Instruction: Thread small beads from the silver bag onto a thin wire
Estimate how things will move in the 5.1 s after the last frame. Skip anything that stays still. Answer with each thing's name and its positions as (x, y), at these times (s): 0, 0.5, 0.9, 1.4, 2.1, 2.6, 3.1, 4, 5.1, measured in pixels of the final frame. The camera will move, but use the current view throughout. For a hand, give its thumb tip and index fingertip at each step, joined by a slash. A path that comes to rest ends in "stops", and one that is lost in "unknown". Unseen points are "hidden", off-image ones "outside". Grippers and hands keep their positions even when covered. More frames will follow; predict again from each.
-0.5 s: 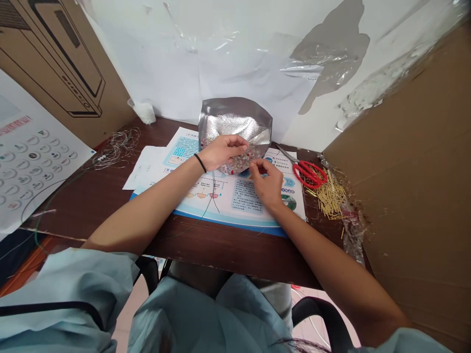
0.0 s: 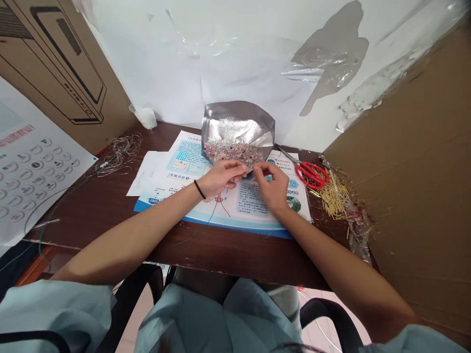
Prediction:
thin wire: (252, 170) (251, 171) (250, 171) (249, 172) (246, 173) (239, 176) (245, 172) (250, 169) (254, 168)
left hand: (250, 168)/(246, 172) (248, 170)/(245, 170) (250, 171)/(247, 170) (250, 172)/(247, 172) (245, 171)/(243, 176) (228, 153)/(227, 158) (233, 157)/(232, 164) (231, 166)/(230, 171) (234, 167)/(238, 172)
right hand: (257, 169)/(254, 170) (257, 172)/(254, 176) (256, 173)/(255, 178) (254, 173)/(251, 178) (251, 175)/(246, 177) (245, 182)/(243, 185) (251, 172)/(249, 181) (253, 171)/(250, 168) (258, 169)/(253, 168)

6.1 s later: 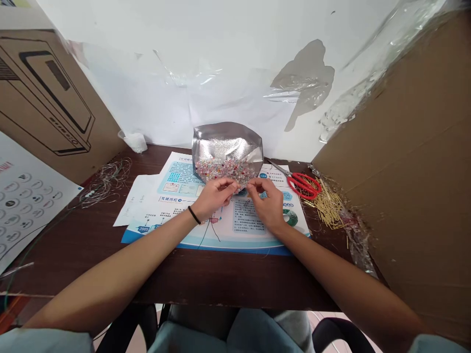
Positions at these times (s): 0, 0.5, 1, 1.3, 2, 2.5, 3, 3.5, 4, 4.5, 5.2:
thin wire: (245, 186) (244, 189) (243, 189) (242, 189) (243, 189) (241, 189) (239, 192) (228, 189) (223, 188) (245, 181) (243, 184)
left hand: (238, 184)/(238, 189) (239, 185)/(238, 194) (239, 185)/(238, 196) (241, 186)/(237, 197) (240, 185)/(239, 196) (241, 187)/(237, 197) (240, 185)/(234, 194) (211, 162)/(210, 172) (203, 158)/(200, 169) (223, 170)/(224, 181) (232, 179)/(231, 187)
right hand: (251, 186)/(247, 186) (250, 189)/(246, 191) (249, 189)/(246, 192) (247, 189)/(244, 193) (249, 189)/(245, 193) (244, 190)/(240, 191) (242, 193)/(240, 197) (240, 199)/(238, 202) (240, 203)/(238, 206) (269, 175)/(258, 182) (253, 182)/(245, 183)

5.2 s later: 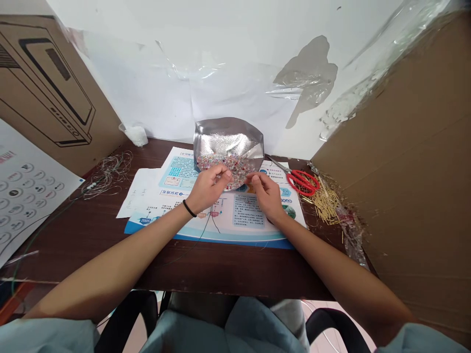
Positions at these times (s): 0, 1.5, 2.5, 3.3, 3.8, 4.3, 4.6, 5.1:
thin wire: (243, 178) (254, 187) (251, 183) (254, 177) (251, 178) (254, 173) (252, 176) (252, 177)
left hand: (232, 174)/(232, 182) (225, 172)/(225, 184) (232, 180)/(229, 190) (231, 177)/(236, 175) (210, 158)/(214, 162) (230, 177)/(232, 179) (226, 182)/(230, 175) (218, 163)/(224, 167)
right hand: (253, 177)/(245, 179) (275, 198)/(270, 200) (265, 187)/(254, 191) (255, 179)/(251, 182) (252, 179)/(250, 182) (255, 174)/(254, 177) (255, 177)/(253, 182) (255, 178)/(252, 183)

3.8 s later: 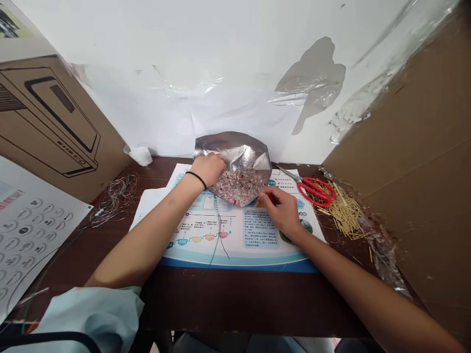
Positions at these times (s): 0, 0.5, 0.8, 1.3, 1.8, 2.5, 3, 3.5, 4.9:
left hand: (216, 172)/(220, 175) (237, 193)/(240, 193) (234, 198)/(238, 189) (224, 178)/(231, 181) (225, 183)/(228, 186) (222, 181)/(224, 186) (225, 183)/(227, 187) unknown

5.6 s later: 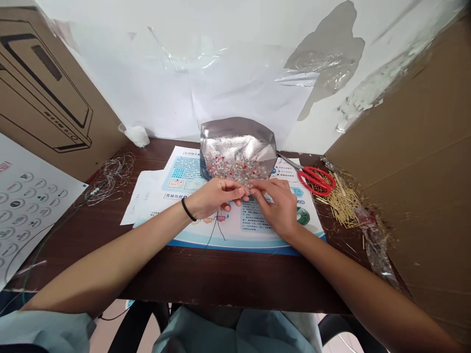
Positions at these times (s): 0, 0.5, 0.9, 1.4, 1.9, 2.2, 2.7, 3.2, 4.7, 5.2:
thin wire: (249, 187) (250, 189) (250, 191) (251, 192) (250, 192) (250, 192) (249, 191) (250, 192) (280, 171) (271, 174)
left hand: (248, 190)/(247, 197) (246, 188)/(246, 197) (250, 189)/(250, 200) (250, 189)/(250, 201) (248, 190)/(249, 201) (249, 190)/(249, 202) (247, 189)/(246, 198) (248, 190)/(246, 199) (237, 182)/(236, 185) (256, 181)/(257, 184)
right hand: (254, 188)/(248, 187) (257, 188)/(252, 190) (256, 188)/(252, 190) (256, 189)/(253, 190) (255, 190)/(252, 191) (255, 190)/(252, 192) (253, 191)/(250, 193) (254, 191)/(251, 195) (285, 167)/(283, 171) (275, 171)/(273, 174)

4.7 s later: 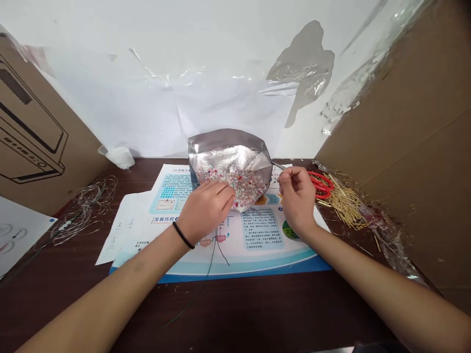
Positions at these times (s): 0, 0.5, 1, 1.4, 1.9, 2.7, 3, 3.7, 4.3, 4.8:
thin wire: (278, 177) (269, 181) (268, 180) (268, 179) (268, 181) (266, 180) (266, 183) stops
left hand: (234, 194)/(233, 199) (254, 192)/(255, 195) (250, 193)/(249, 197) (248, 193)/(253, 196) (253, 195)/(250, 198) (252, 186)/(250, 189) (248, 180)/(246, 185) (239, 201)/(244, 201) (241, 205)/(244, 210) (244, 205)/(244, 210)
right hand: (283, 173)/(282, 177) (273, 178)/(272, 182) (271, 179)/(271, 182) (270, 179)/(269, 183) (271, 180)/(269, 182) (269, 181)/(269, 183) (269, 182)/(267, 184) stops

